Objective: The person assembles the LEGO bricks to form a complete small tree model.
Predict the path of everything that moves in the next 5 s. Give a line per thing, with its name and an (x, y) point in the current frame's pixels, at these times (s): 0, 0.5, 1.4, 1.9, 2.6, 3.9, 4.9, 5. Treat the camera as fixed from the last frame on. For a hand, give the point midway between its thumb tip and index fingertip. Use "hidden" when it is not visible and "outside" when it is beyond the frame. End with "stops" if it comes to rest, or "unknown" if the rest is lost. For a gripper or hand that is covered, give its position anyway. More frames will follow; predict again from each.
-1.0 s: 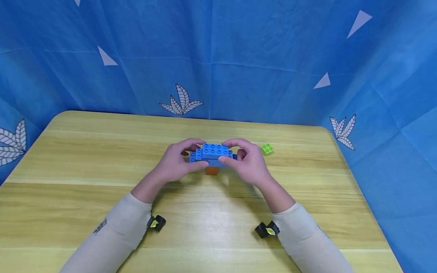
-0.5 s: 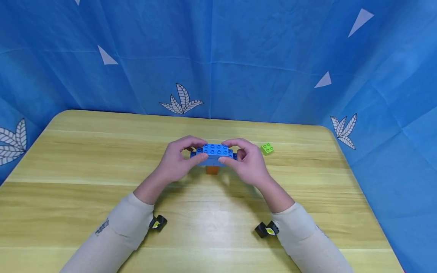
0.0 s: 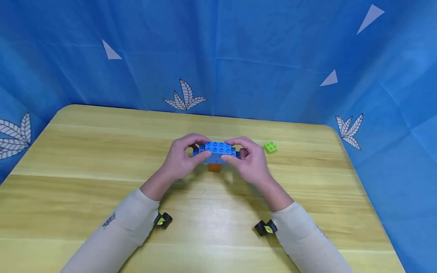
lime green square LEGO brick: (270, 147) (270, 147) (270, 147) (271, 147) (253, 139) (221, 143) stops
left hand: (212, 148) (211, 152) (210, 152) (211, 152) (211, 151) (211, 151) (207, 153) (205, 154)
right hand: (225, 150) (226, 149) (266, 145) (270, 146) (254, 140) (222, 143) (237, 152) (240, 154)

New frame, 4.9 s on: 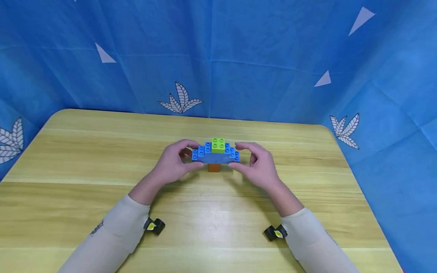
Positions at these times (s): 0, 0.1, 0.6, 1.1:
blue and orange LEGO tree model: (215, 159) (215, 158) (216, 154) (213, 144)
lime green square LEGO brick: (218, 145) (218, 145) (218, 137) (214, 123)
blue eight-stud LEGO brick: (218, 150) (217, 150) (217, 143) (214, 131)
left hand: (204, 155) (202, 156) (200, 151) (198, 142)
right hand: (233, 154) (237, 156) (237, 154) (234, 144)

